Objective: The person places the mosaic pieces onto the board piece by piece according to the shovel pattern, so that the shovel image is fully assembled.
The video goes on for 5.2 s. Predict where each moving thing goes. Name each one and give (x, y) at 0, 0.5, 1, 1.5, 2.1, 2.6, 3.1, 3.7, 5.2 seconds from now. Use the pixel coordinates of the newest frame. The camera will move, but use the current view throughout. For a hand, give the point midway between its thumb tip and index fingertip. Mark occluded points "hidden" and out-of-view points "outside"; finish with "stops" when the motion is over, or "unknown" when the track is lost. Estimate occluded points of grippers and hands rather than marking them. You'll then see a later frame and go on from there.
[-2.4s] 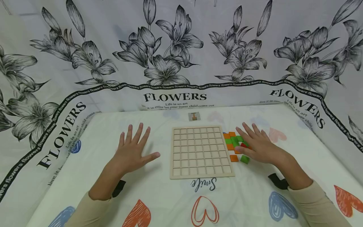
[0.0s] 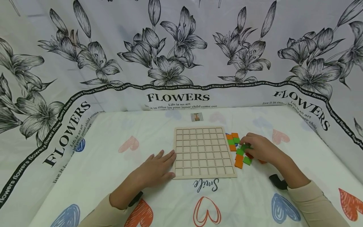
green square tile: (244, 147) (240, 144) (229, 138) (218, 134) (210, 132) (204, 131) (198, 131) (194, 130) (192, 131)
right hand: (240, 150) (238, 144) (226, 136) (215, 132) (208, 131) (202, 130) (195, 130) (191, 129) (189, 130)

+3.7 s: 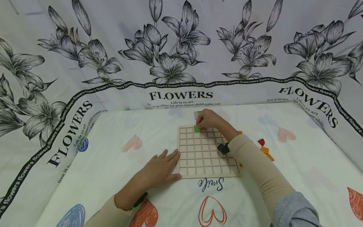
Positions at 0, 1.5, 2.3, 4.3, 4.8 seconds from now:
green square tile: (244, 151) (244, 151) (244, 151) (236, 140) (234, 136)
right hand: (194, 127) (192, 129) (220, 135) (235, 140) (232, 134)

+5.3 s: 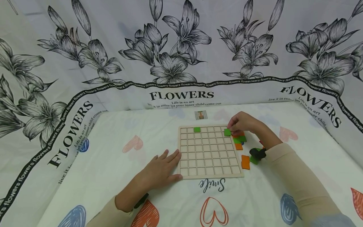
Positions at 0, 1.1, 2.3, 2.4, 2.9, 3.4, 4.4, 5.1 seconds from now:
green square tile: (227, 132) (209, 128) (204, 129) stops
right hand: (226, 130) (207, 126) (202, 127) (202, 127) (201, 130) (207, 131) (241, 140) (240, 137)

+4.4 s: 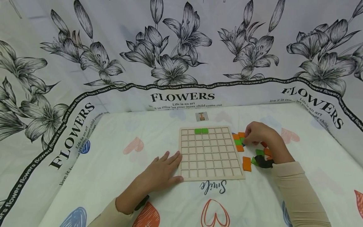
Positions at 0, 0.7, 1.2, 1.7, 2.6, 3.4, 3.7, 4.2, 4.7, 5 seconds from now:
green square tile: (243, 140) (242, 139) (234, 134) (226, 132) (215, 129) (211, 130) stops
right hand: (242, 142) (241, 139) (233, 133) (224, 131) (212, 128) (209, 130) (211, 131) (218, 130) (239, 134) (240, 137)

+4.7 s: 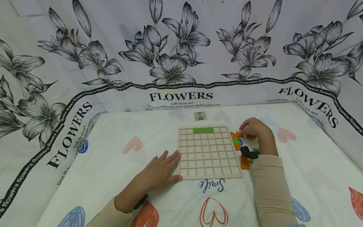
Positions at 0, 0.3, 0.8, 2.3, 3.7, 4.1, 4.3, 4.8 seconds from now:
orange square tile: (238, 134) (239, 134) (239, 134) (227, 133) (213, 134) (209, 135) (207, 135) (204, 135)
right hand: (237, 133) (238, 136) (238, 133) (225, 131) (211, 132) (206, 133) (204, 133) (201, 134)

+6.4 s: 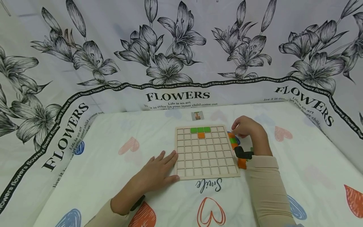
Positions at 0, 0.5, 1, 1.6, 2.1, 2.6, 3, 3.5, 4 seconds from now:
orange square tile: (231, 136) (231, 136) (231, 136) (232, 137) (232, 136) (225, 136) (216, 136) (208, 138) (202, 140)
right hand: (228, 133) (228, 136) (227, 135) (228, 133) (230, 131) (222, 131) (213, 132) (204, 135) (200, 137)

